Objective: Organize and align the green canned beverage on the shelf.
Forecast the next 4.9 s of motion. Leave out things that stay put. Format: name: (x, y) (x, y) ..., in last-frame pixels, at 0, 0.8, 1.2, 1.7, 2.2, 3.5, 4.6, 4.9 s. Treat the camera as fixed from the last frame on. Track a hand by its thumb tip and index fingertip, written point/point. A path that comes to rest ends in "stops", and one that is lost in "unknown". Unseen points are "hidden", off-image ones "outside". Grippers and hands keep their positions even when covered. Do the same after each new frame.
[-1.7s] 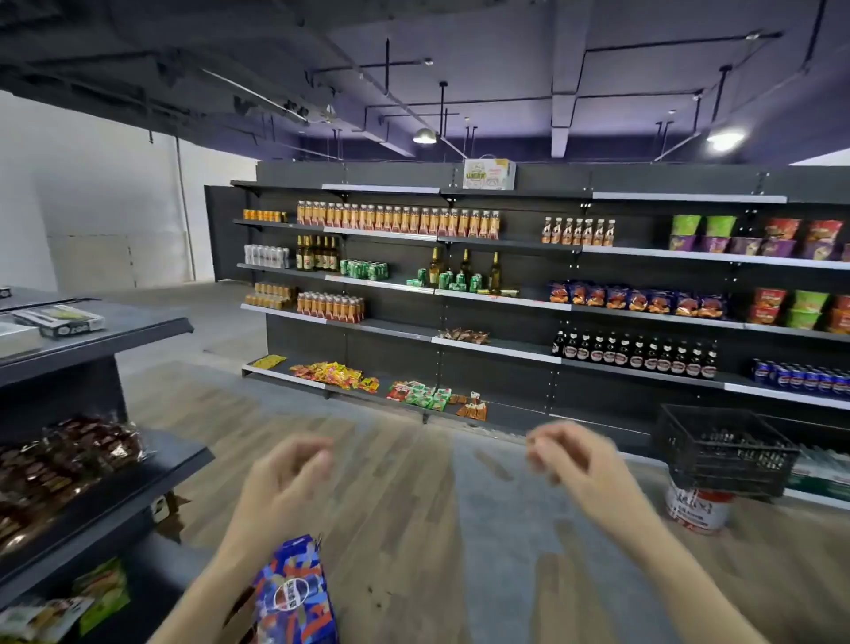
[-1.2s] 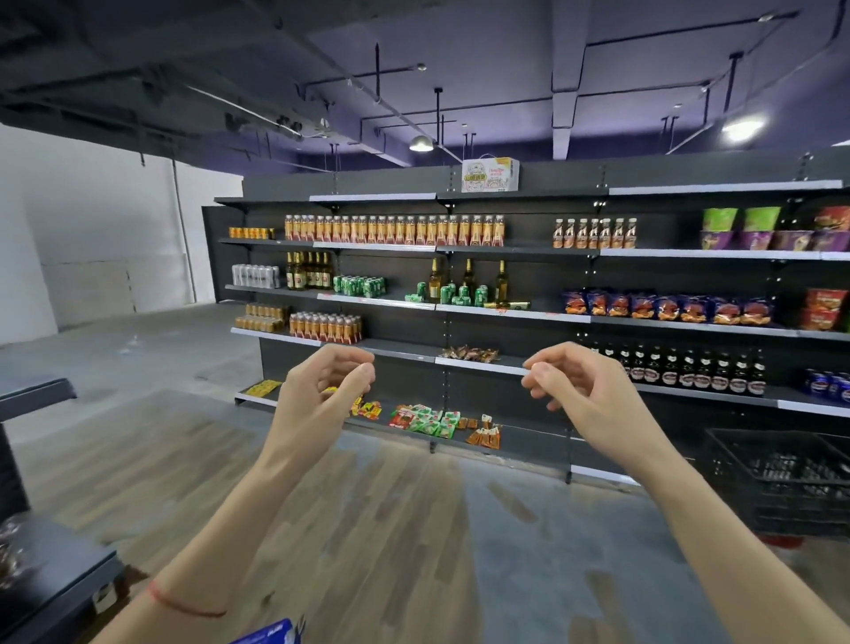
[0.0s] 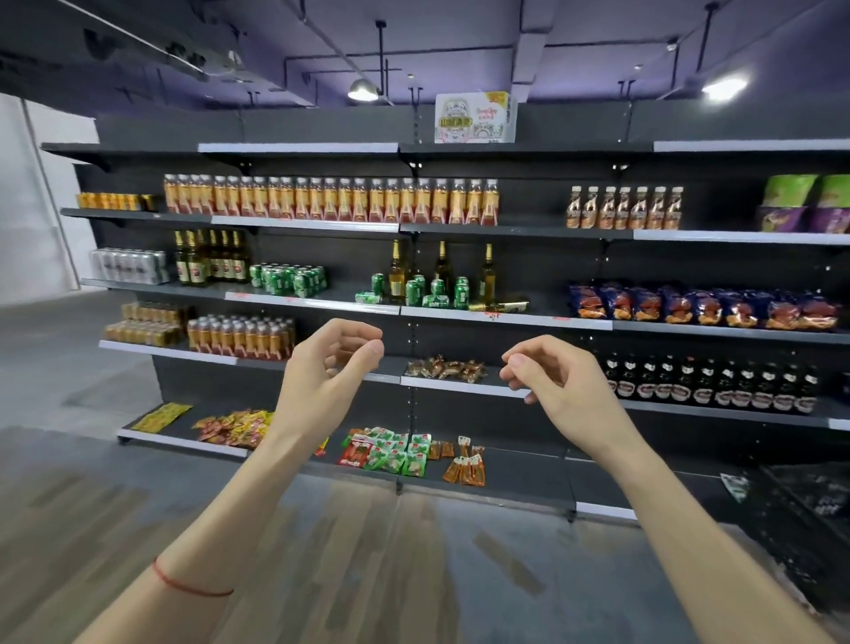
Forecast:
left hand: (376, 342)/(380, 337) (416, 281)/(417, 281) (394, 277)/(395, 279) (391, 267)/(393, 270) (407, 262)/(408, 264) (390, 269)/(392, 268) (369, 266)/(371, 266) (354, 264)/(355, 265)
right hand: (514, 358)/(504, 362) (480, 290)/(475, 292) (450, 282)/(446, 284) (438, 277)/(435, 278) (439, 271)/(437, 271) (429, 304)/(429, 295) (397, 279)/(404, 268) (364, 289)/(369, 278)

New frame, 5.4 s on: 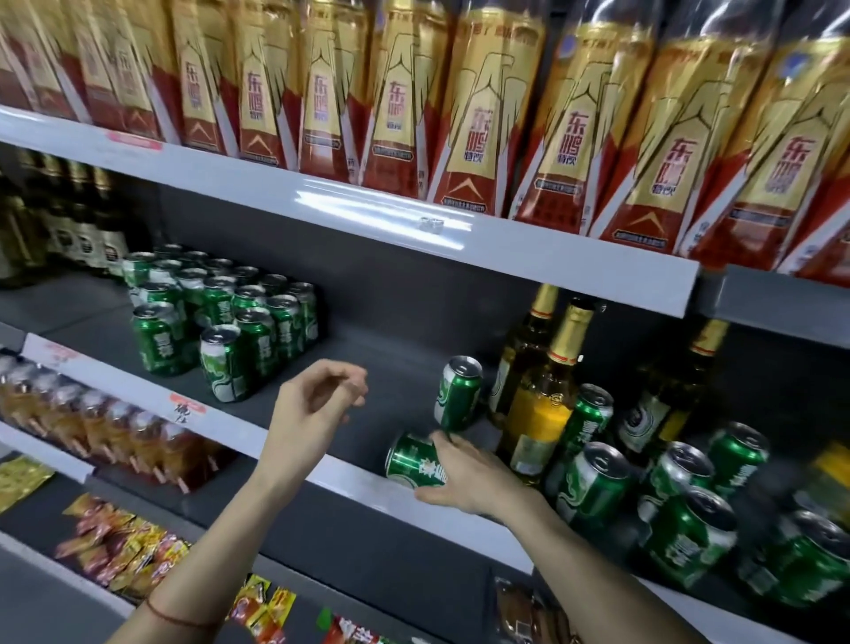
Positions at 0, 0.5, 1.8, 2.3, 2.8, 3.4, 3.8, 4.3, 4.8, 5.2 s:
green beverage can: (420, 462) (429, 441) (440, 429) stops
left hand: (356, 380)/(363, 383) (370, 378)/(377, 380) (690, 463)/(704, 465) outside outside outside outside (802, 511)/(816, 512) (743, 495)/(733, 475) (750, 533)/(674, 468)
right hand: (414, 491)/(433, 443) (414, 438)/(442, 396) (783, 525)/(796, 479) outside outside outside outside outside outside (810, 554)/outside

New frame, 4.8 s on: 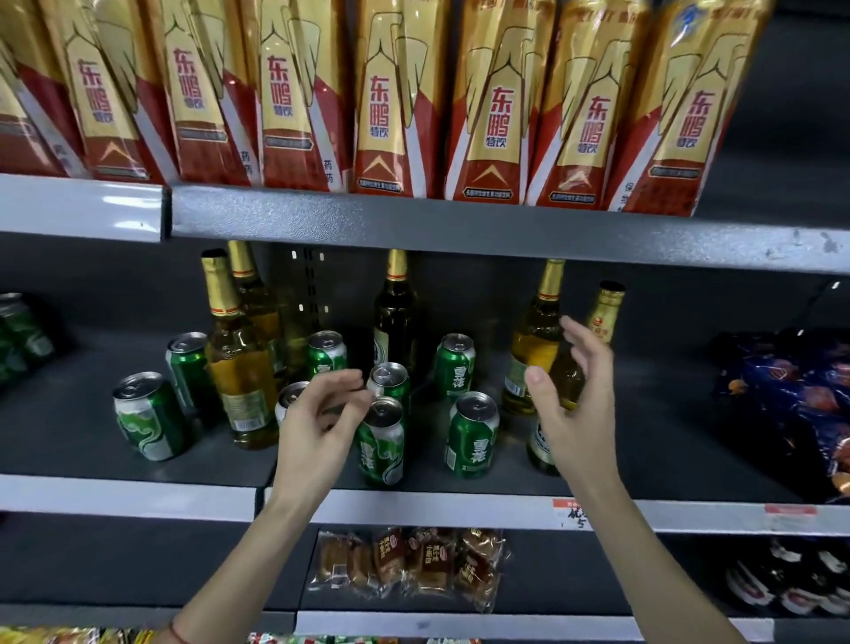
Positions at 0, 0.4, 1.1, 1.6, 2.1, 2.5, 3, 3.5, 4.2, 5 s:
green beverage can: (381, 441) (381, 441) (367, 436) (150, 445) outside outside outside outside outside outside
green beverage can: (471, 433) (471, 433) (468, 429) (286, 415) outside outside outside outside outside outside
left hand: (365, 393)/(364, 378) (401, 423)/(356, 387) (405, 441)/(366, 408) (199, 433)/(155, 416) outside outside outside outside outside outside
right hand: (533, 370)/(560, 325) (445, 425)/(485, 371) (440, 440)/(465, 399) (252, 435)/(277, 379) outside outside outside outside outside outside

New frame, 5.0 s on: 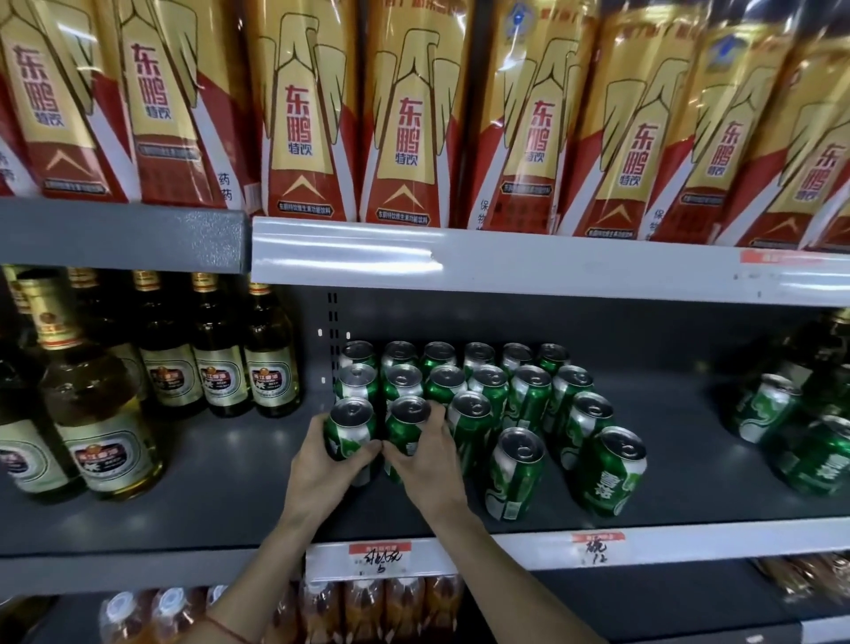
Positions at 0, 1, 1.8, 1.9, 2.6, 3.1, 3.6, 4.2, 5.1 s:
green beverage can: (819, 454) (819, 454) (819, 454) (819, 454) outside outside (758, 497) (578, 480) (539, 441)
green beverage can: (762, 408) (762, 408) (762, 408) (762, 408) (765, 403) (781, 393) (617, 439) (384, 480) (388, 477)
left hand: (377, 444)/(347, 421) (715, 419)/(675, 377) (826, 422)/(768, 387) (808, 418)/(750, 382) (808, 416)/(765, 388) (829, 392)/(788, 371) (673, 415)/(599, 388) (422, 466)/(365, 450) (422, 462)/(369, 436)
right hand: (382, 443)/(416, 406) (792, 461)/(814, 415) outside (840, 466)/outside outside (849, 462)/outside (771, 526)/(752, 456) (557, 487)/(588, 429) (515, 455)/(539, 416)

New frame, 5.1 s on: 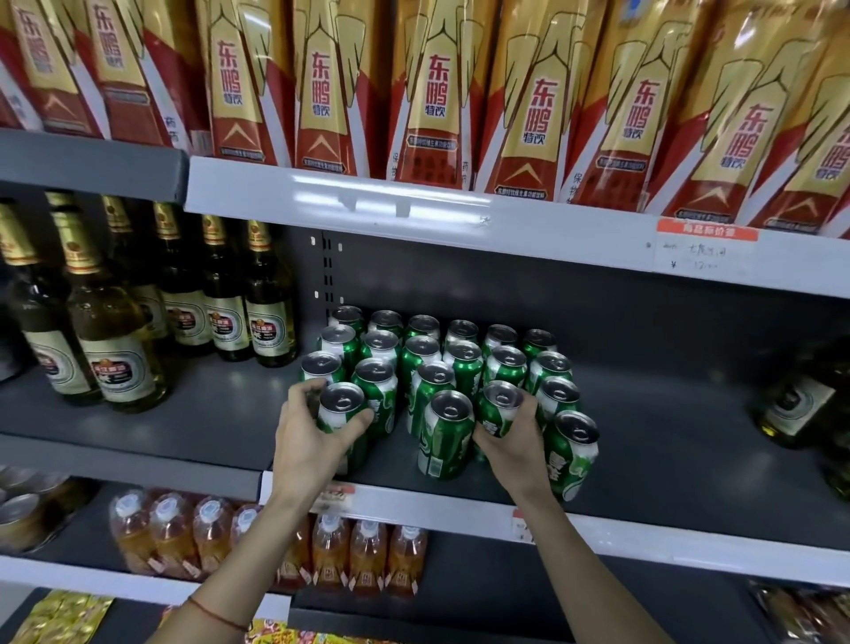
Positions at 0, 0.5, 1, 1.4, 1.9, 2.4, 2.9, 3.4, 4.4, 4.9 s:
green beverage can: (498, 417) (498, 412) hidden hidden hidden hidden hidden hidden (495, 387) (495, 387)
green beverage can: outside outside outside outside outside outside outside outside (646, 620) (434, 459)
green beverage can: outside outside outside outside outside outside outside outside (819, 549) (551, 466)
left hand: (371, 414)/(329, 385) (382, 379)/(354, 355) (639, 387)/(600, 353) outside outside outside outside outside (714, 606)/(608, 565) (485, 452)/(405, 424)
right hand: (470, 425)/(501, 392) (480, 413)/(520, 374) (706, 423)/(744, 386) outside outside outside outside outside (783, 578)/(776, 498) (523, 482)/(533, 422)

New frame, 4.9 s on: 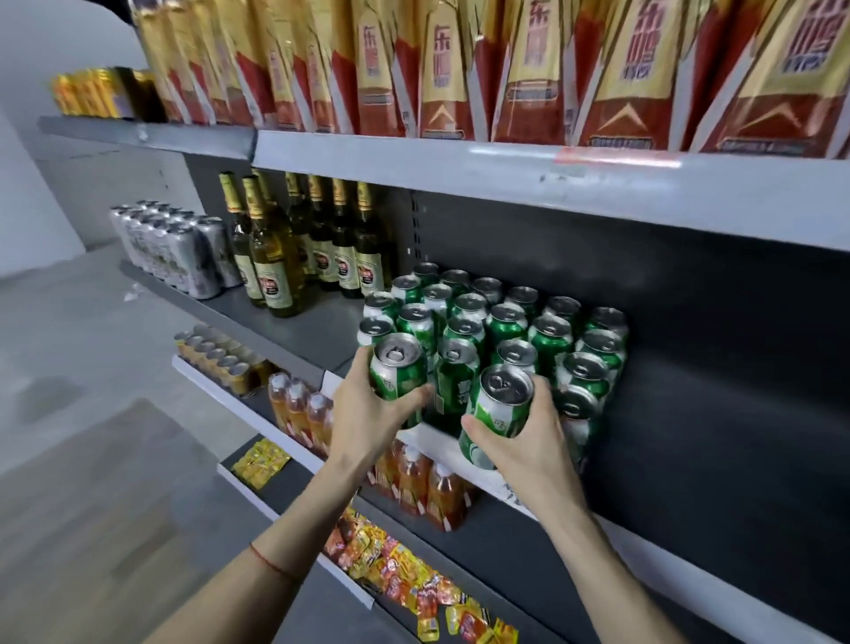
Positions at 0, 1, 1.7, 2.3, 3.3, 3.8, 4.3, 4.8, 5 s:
green beverage can: (398, 378) (411, 362) (398, 356) (384, 365) hidden hidden hidden hidden hidden
green beverage can: (497, 416) (479, 388) (459, 386) (422, 369) hidden hidden hidden hidden hidden
left hand: (440, 385)/(390, 347) (433, 379)/(411, 346) (422, 370)/(401, 323) (528, 370)/(517, 321) unknown
right hand: (464, 419)/(503, 376) (465, 391)/(506, 372) (453, 383)/(507, 361) (576, 431)/(660, 404) unknown

